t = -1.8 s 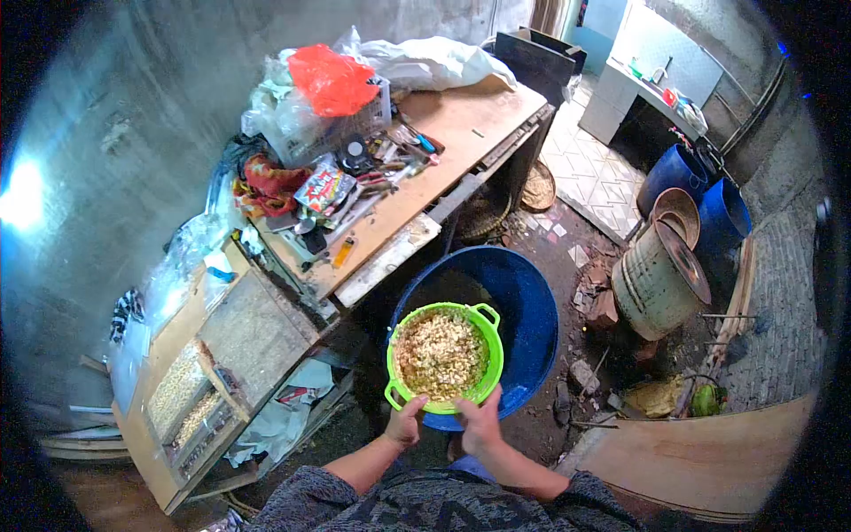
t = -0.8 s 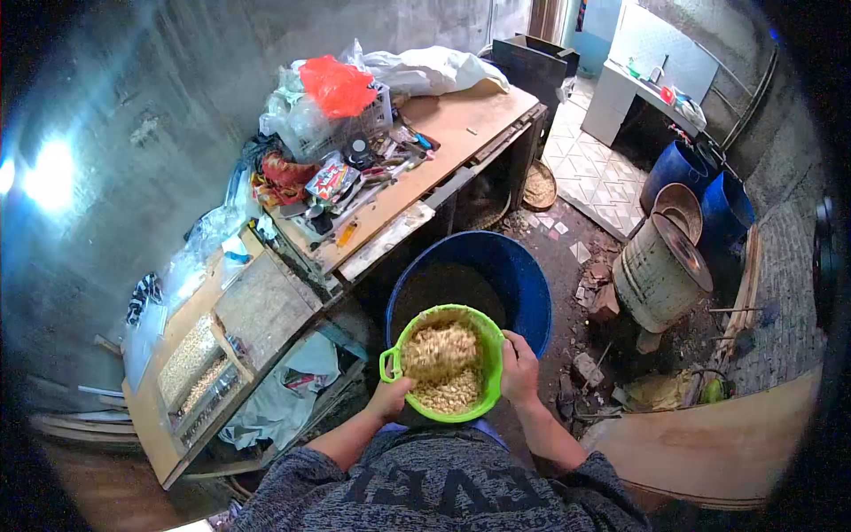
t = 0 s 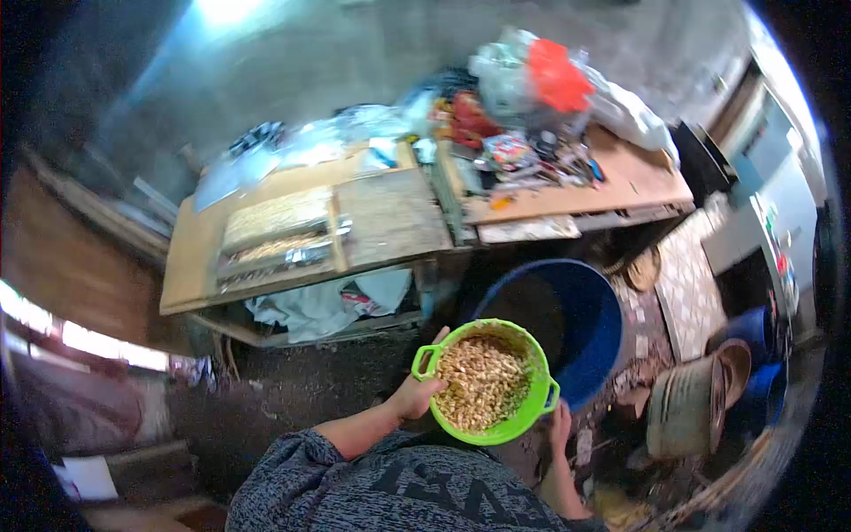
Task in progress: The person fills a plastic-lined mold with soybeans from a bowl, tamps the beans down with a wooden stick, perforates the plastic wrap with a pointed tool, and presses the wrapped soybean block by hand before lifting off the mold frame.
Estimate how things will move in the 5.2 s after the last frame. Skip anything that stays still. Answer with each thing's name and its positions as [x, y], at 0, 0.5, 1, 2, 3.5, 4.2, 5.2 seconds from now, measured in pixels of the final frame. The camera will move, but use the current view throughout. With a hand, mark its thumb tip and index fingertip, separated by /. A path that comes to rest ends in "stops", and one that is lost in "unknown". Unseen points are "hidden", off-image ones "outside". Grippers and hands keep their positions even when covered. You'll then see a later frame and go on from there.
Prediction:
green plastic colander bowl of soybeans: [487, 380] [300, 346] [255, 325] [221, 273] [224, 273] [247, 259] [273, 247]
left hand: [444, 384]/[447, 334] [270, 360]/[272, 311] [232, 351]/[243, 341] [195, 292]/[218, 290] [203, 277]/[222, 280] [224, 257]/[246, 262] [244, 247]/[268, 252]
right hand: [553, 402]/[547, 398] [427, 424]/[433, 417] [272, 345]/[302, 276] [218, 267]/[257, 230] [221, 258]/[263, 239] [246, 248]/[294, 229] [274, 228]/[320, 219]

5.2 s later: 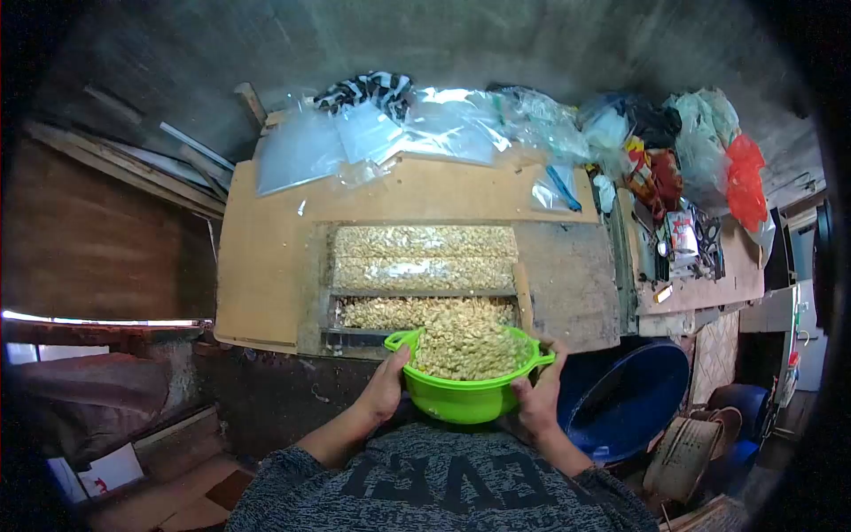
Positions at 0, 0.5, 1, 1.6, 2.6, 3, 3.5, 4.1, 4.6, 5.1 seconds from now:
green plastic colander bowl of soybeans: [468, 368] [413, 373] [367, 379] [354, 378] [300, 396] [295, 398] [293, 392] [291, 390] [279, 389] [280, 389]
left hand: [403, 349]/[428, 342] [349, 360]/[375, 349] [305, 364]/[335, 352] [300, 367]/[325, 353] [276, 428]/[257, 380] [266, 425]/[250, 382] [257, 417]/[248, 371] [255, 416]/[247, 380] [244, 414]/[237, 373] [247, 414]/[235, 373]
right hand: [515, 383]/[541, 335] [452, 386]/[488, 334] [395, 401]/[442, 341] [386, 403]/[421, 351] [272, 385]/[279, 368] [268, 387]/[270, 399] [314, 323]/[305, 337] [333, 306]/[335, 299] [348, 316]/[351, 311] [340, 313]/[340, 309]

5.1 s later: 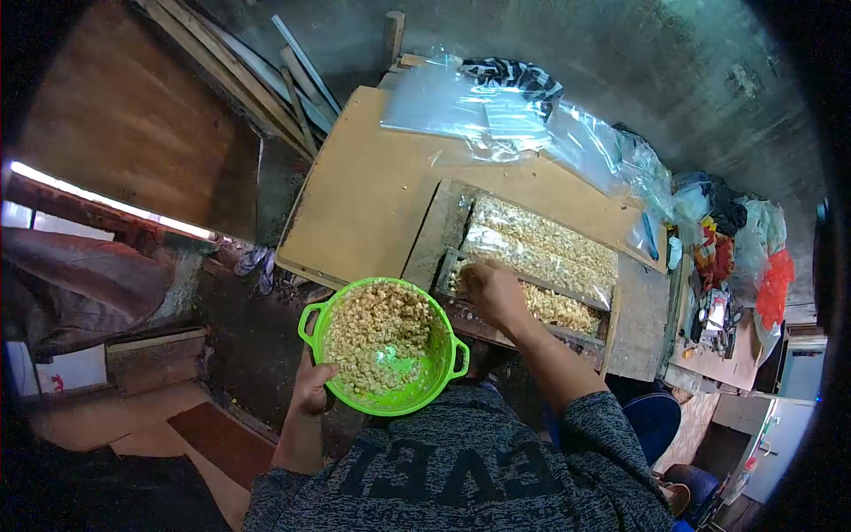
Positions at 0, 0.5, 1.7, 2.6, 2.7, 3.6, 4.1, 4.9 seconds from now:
left hand: [333, 368]/[322, 313] [335, 368]/[326, 313] [354, 372]/[345, 316] [344, 373]/[337, 312] [342, 373]/[335, 311] stops
right hand: [470, 280]/[468, 276] [477, 283]/[463, 264] [359, 397]/[359, 391] [478, 269]/[475, 263] [483, 274]/[478, 262] [472, 292]/[470, 275] [463, 289]/[459, 273] [491, 293]/[493, 278]

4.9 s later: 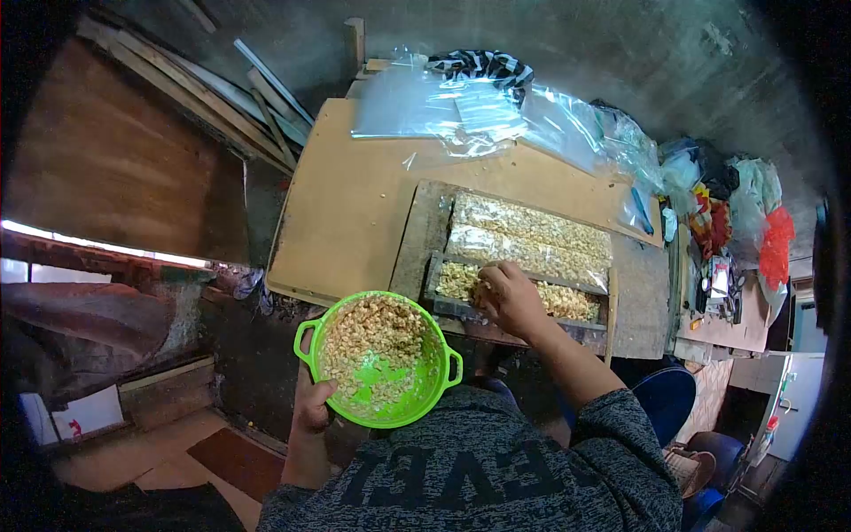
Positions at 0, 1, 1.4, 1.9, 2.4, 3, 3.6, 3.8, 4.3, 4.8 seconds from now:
green plastic colander bowl of soybeans: [379, 359] [389, 356] [394, 354] [401, 354] [396, 351] [401, 352] [404, 355] [406, 356] [412, 358] [400, 360]
left hand: [334, 386]/[323, 328] [339, 382]/[332, 325] [344, 380]/[335, 321] [349, 379]/[339, 319] [347, 379]/[338, 319] [350, 377]/[343, 319] [356, 382]/[344, 322] [358, 384]/[347, 323] [364, 384]/[352, 325] [351, 388]/[335, 330]
right hand: [480, 293]/[481, 278] [515, 301]/[518, 287] [536, 305]/[538, 288] [486, 303]/[482, 285] [517, 305]/[517, 290] [534, 306]/[536, 290] [560, 313]/[563, 300] [574, 309]/[579, 298] [589, 311]/[593, 302] [540, 308]/[536, 289]

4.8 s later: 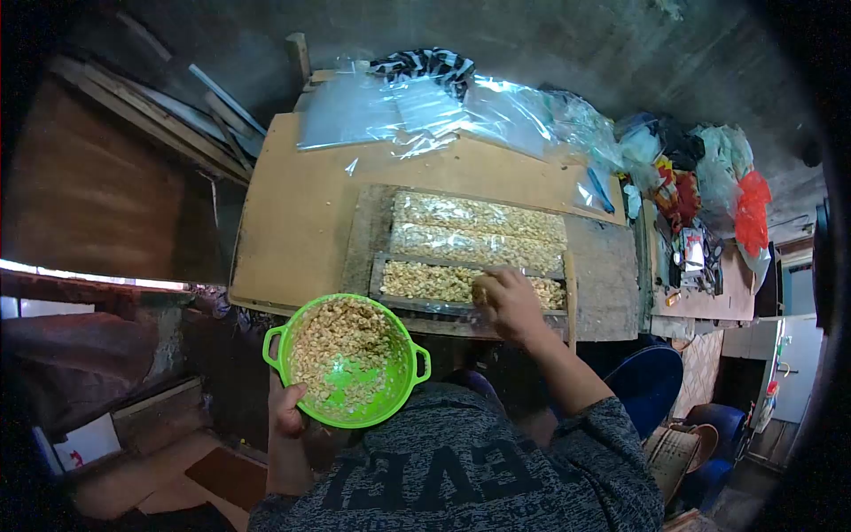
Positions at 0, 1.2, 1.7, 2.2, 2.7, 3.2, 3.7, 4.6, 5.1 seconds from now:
green plastic colander bowl of soybeans: [347, 360] [314, 356] [318, 357] [362, 369] [404, 370] [413, 372] [432, 375] [450, 373] [469, 375]
left hand: [301, 390]/[285, 336] [274, 383]/[264, 333] [278, 383]/[267, 335] [321, 397]/[308, 340] [364, 402]/[346, 341] [368, 405]/[349, 348] [392, 411]/[372, 351] [423, 408]/[387, 362] [445, 412]/[411, 363]
right hand: [489, 298]/[482, 280] [399, 300]/[391, 269] [393, 320]/[390, 293] [386, 408]/[383, 381] [376, 394]/[371, 402] [524, 267]/[516, 272] [569, 285]/[560, 278] [509, 336]/[499, 318] [415, 383]/[407, 382]

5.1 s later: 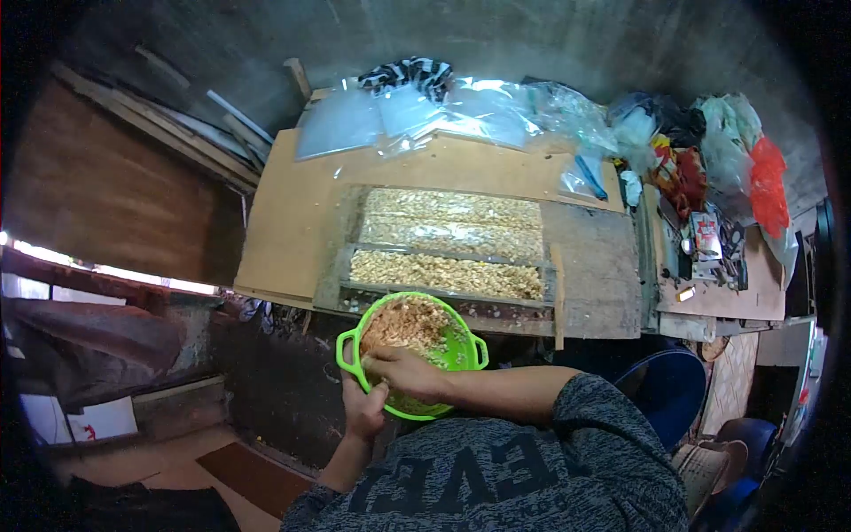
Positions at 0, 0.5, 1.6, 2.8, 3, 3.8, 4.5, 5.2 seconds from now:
green plastic colander bowl of soybeans: [414, 355] [407, 356] [388, 356] [390, 355] stops
left hand: [384, 388]/[357, 338] [374, 388]/[350, 343] [353, 388]/[332, 344] stops
right hand: [366, 360]/[365, 361] [458, 288]/[451, 298] [515, 287]/[514, 277] [528, 280]/[530, 271] [522, 273]/[523, 266] [528, 286]/[520, 278] [552, 297]/[542, 286] [555, 305]/[542, 293]

